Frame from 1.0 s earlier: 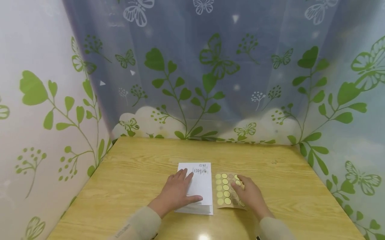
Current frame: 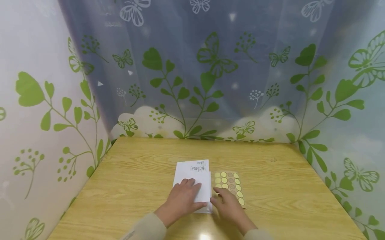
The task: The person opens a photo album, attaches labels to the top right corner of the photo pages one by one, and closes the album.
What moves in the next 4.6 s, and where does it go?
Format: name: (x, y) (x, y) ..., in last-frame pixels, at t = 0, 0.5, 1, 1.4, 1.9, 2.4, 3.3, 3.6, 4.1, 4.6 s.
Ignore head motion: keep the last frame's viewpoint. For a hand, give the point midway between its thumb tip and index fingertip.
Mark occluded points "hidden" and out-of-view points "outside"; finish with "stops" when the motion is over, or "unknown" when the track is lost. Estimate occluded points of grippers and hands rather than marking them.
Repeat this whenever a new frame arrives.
white photo album: (192, 187) (192, 185) (195, 185) (195, 184) (195, 183) (188, 184) (180, 185) stops
left hand: (202, 191) (200, 187) (196, 177) (189, 173) (179, 168) (167, 167) (141, 177) (142, 187) (177, 181) (191, 187)
right hand: (211, 189) (204, 196) (207, 194) (209, 194) (212, 194) (210, 195) (209, 195) (209, 195) (207, 190) (205, 192)

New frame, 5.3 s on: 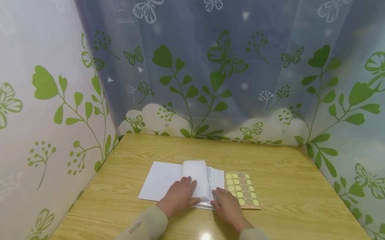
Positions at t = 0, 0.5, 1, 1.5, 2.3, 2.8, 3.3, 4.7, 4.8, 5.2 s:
white photo album: (185, 184) (185, 184) (185, 184) (185, 184) (185, 184) (187, 185) (196, 188) (206, 193) stops
left hand: (197, 188) (196, 187) (193, 179) (178, 170) (157, 172) (156, 178) (164, 184) (175, 190) stops
right hand: (211, 193) (211, 193) (210, 193) (211, 191) (208, 193) (212, 193) (222, 195) (235, 201) stops

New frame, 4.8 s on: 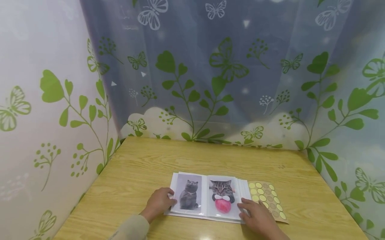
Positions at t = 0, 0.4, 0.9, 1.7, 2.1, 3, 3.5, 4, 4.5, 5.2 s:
sheet of round gold stickers: (266, 201) (266, 201) (266, 201) (265, 200) (266, 200) (265, 201) (265, 197) (264, 189) (257, 180) (237, 178)
left hand: (176, 193) (173, 193) (175, 186) (213, 179) (241, 188) (255, 197) (257, 195) (259, 187) (250, 176) (227, 166)
right hand: (237, 205) (237, 205) (247, 197) (269, 188) (273, 190) (272, 192) (271, 192) (265, 187) (261, 176) (244, 173)

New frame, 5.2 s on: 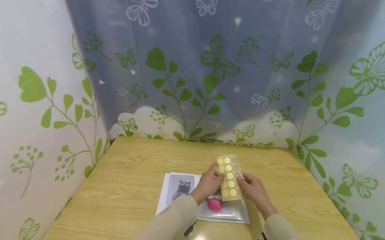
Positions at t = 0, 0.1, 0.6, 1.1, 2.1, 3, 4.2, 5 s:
sheet of round gold stickers: (229, 177) (227, 179) (221, 186) (218, 190) (213, 183) (209, 187) (211, 190) (214, 192)
left hand: (219, 165) (216, 163) (209, 162) (206, 172) (203, 174) (205, 179) (208, 182) (208, 183)
right hand: (236, 172) (235, 173) (226, 177) (224, 177) (216, 171) (207, 176) (209, 179) (213, 177)

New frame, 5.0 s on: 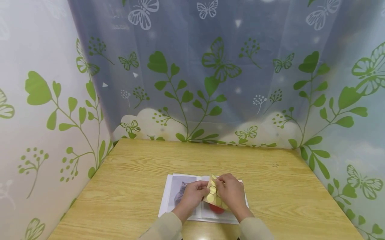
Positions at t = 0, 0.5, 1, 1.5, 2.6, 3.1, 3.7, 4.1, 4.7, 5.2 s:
sheet of round gold stickers: (216, 193) (217, 194) (224, 196) (231, 201) (263, 203) stops
round gold sticker: hidden (216, 181) (227, 178) (244, 173) (244, 174) (233, 176) (223, 176) (218, 176) (211, 177) (207, 177)
left hand: (210, 184) (210, 184) (208, 183) (213, 187) (235, 190) (214, 181) (192, 182) (184, 184) (182, 191) (181, 194)
right hand: (215, 178) (216, 179) (228, 175) (243, 169) (245, 170) (235, 172) (225, 173) (220, 174) (212, 174) (208, 174)

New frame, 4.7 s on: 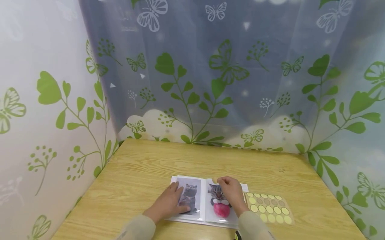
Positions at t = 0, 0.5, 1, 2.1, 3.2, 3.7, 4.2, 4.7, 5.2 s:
round gold sticker: (215, 180) (211, 180) (207, 178) (201, 178) hidden hidden hidden hidden hidden
right hand: (217, 177) (212, 177) (208, 174) (203, 174) (197, 182) (196, 185) (195, 186) (194, 184) (193, 183)

